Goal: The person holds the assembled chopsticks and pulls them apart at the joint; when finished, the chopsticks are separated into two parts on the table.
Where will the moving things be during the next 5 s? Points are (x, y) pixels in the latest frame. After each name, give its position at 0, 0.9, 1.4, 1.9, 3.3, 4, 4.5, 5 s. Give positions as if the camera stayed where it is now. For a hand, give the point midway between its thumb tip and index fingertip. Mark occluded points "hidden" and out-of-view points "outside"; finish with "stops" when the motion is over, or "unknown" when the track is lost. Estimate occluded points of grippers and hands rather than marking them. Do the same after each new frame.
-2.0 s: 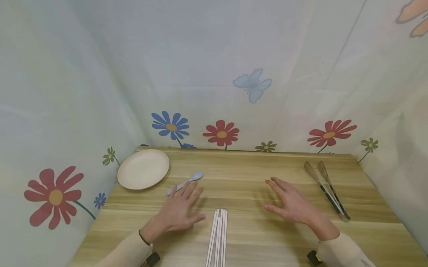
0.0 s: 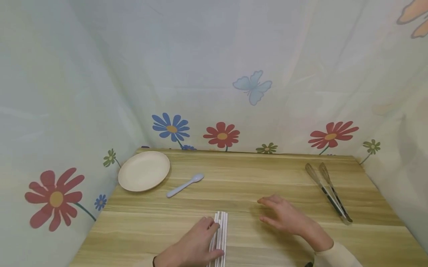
white chopstick tip half: hidden hidden hidden hidden (217, 227) (218, 218) (218, 214) (198, 204)
white chopstick handle half: hidden hidden hidden hidden (239, 218) (241, 217) (241, 213) (272, 205)
left hand: (218, 236) (218, 246) (210, 245) (209, 242) (210, 227) (213, 216) (215, 210) (194, 202)
right hand: (254, 207) (254, 205) (253, 205) (253, 205) (239, 213) (238, 215) (239, 210) (265, 204)

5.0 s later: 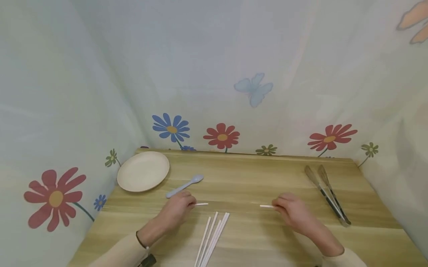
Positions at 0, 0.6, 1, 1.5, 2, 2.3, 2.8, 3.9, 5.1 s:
white chopstick tip half: (198, 205) (210, 204) (215, 205) (220, 206) (225, 207) (227, 207) (233, 208) (239, 209) (242, 210)
white chopstick handle half: (272, 207) (268, 211) (269, 215) (271, 217) (273, 221) (275, 224) (277, 230) (276, 239) (275, 244)
left hand: (194, 203) (205, 203) (209, 204) (214, 205) (219, 205) (221, 206) (226, 206) (232, 207) (235, 207)
right hand: (265, 206) (263, 209) (263, 212) (264, 216) (266, 219) (268, 222) (270, 228) (269, 236) (269, 242)

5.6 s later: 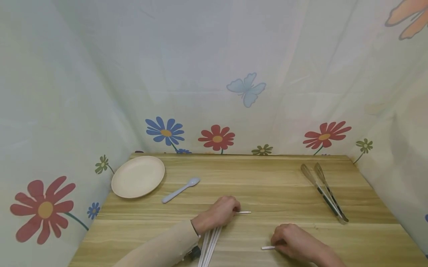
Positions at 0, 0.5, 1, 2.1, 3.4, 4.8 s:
left hand: (233, 210) (233, 210) (232, 210) (220, 218) (208, 240) (201, 234)

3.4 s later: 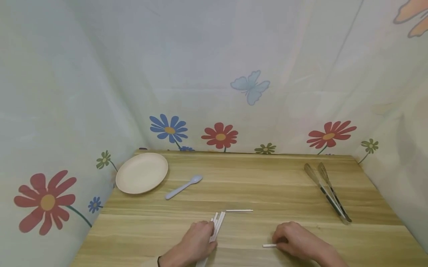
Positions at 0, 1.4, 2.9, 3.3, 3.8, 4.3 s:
white chopstick tip half: hidden hidden (212, 216) (215, 213) (217, 209) (220, 206)
white chopstick handle half: hidden hidden (228, 206) (232, 204) (236, 202) (240, 203)
left hand: (210, 236) (203, 231) (209, 214) (212, 210) (216, 207) (221, 203)
right hand: (269, 243) (269, 243) (255, 218) (250, 213) (243, 206) (239, 203)

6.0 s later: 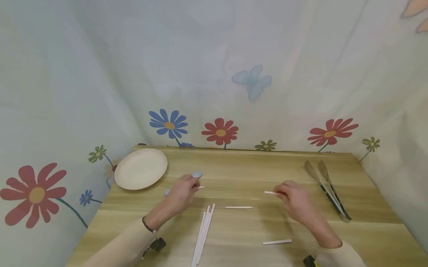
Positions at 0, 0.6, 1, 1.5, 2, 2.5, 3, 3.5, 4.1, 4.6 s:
white chopstick tip half: (196, 188) (212, 191) (216, 192) (222, 193) (226, 194) (230, 195) (233, 198) (236, 200) (239, 202) (241, 205)
white chopstick handle half: (276, 194) (267, 201) (267, 204) (270, 209) (273, 214) (274, 218) (275, 223) (275, 228) stops
left hand: (198, 187) (213, 190) (216, 191) (220, 192) (224, 192) (228, 193) (231, 196) (234, 198) (236, 201) (237, 203)
right hand: (268, 191) (260, 198) (260, 203) (263, 207) (264, 211) (266, 216) (267, 220) (266, 225) (266, 227) (266, 228)

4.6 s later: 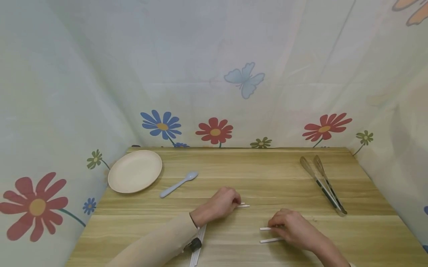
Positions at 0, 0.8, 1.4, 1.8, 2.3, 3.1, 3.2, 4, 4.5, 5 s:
left hand: (234, 202) (235, 203) (235, 203) (230, 201) (216, 204) (202, 220) (201, 222) (200, 235) (199, 238) (199, 240)

